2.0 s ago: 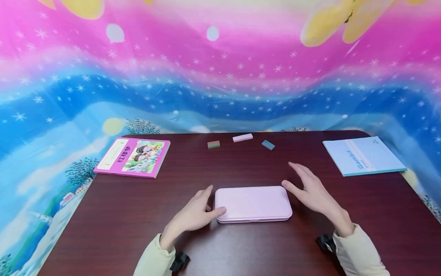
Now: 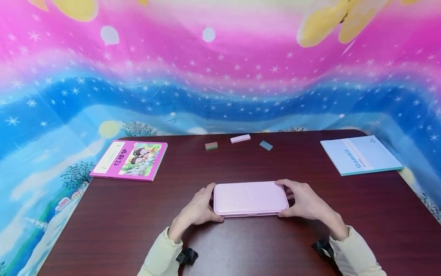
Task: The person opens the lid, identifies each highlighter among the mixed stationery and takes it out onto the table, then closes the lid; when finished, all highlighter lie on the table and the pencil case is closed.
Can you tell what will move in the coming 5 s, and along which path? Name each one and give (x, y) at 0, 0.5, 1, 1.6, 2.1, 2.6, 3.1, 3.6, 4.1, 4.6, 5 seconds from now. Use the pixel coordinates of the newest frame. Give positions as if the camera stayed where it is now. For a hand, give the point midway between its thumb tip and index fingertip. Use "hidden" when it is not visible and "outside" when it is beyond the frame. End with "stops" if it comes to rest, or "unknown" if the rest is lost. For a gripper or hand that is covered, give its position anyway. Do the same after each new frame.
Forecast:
pink pencil case: (251, 199) (251, 199) (250, 198) (250, 199) (250, 198) (249, 194) (249, 188) stops
right hand: (273, 198) (273, 197) (274, 197) (276, 196) (279, 184) (278, 176) (274, 167) (271, 164) (269, 165) (274, 162) (262, 168)

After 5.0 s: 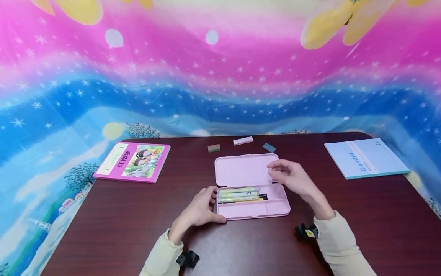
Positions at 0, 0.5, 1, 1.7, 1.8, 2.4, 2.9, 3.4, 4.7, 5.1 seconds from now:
pale yellow-green highlighter: (239, 199) (239, 199) (239, 199) (239, 200) (239, 200) (239, 200) (241, 195) (250, 185) (306, 163) (302, 169)
right hand: (265, 171) (254, 187) (254, 197) (254, 200) (254, 200) (254, 198) (253, 192) (264, 176) (319, 160) (312, 164)

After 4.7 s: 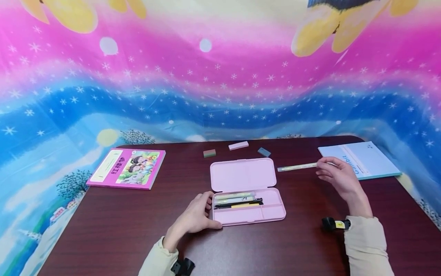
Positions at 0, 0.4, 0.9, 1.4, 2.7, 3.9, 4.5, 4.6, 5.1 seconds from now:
pale yellow-green highlighter: (300, 166) (297, 173) (297, 176) (298, 179) stops
right hand: (313, 163) (306, 167) (310, 175) (311, 179) (299, 163) (257, 184) (248, 199) stops

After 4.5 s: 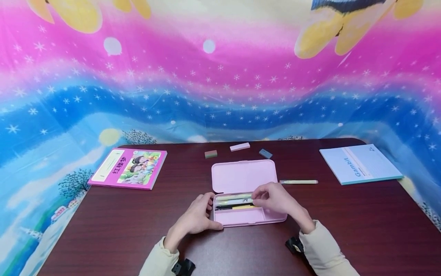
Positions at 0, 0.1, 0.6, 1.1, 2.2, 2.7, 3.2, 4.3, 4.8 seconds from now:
white and yellow highlighter: (237, 202) (237, 202) (237, 204) (236, 206) (237, 205) (238, 202) (239, 200) (257, 183) (282, 176)
right hand: (249, 200) (249, 201) (250, 203) (250, 206) (250, 205) (249, 199) (252, 194) (268, 174) (293, 170)

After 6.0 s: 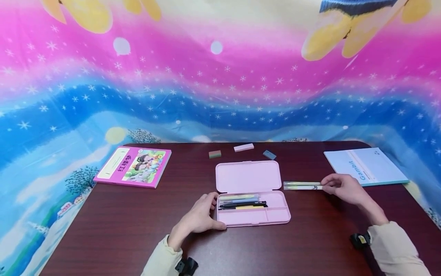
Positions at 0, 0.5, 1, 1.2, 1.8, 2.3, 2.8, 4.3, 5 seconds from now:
pale yellow-green highlighter: (302, 183) (300, 177) (299, 169) stops
right hand: (318, 186) (316, 189) (316, 187) (315, 185) (315, 182) (298, 171) (272, 179) (253, 201) (256, 195)

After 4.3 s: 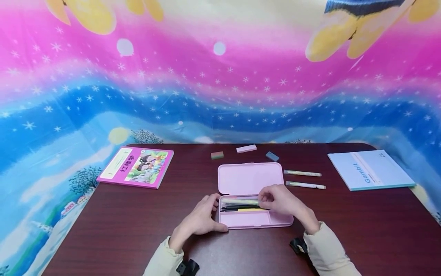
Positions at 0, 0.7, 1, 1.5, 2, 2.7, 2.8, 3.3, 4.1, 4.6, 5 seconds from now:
pale yellow highlighter: (243, 202) (245, 201) (247, 199) (250, 195) (262, 177) (301, 171) (305, 173) (307, 181) (307, 187) (307, 188) (302, 188)
right hand: (256, 203) (258, 197) (259, 193) (260, 187) (273, 172) (317, 168) (320, 169) (321, 177) (322, 187) (321, 190) (323, 185)

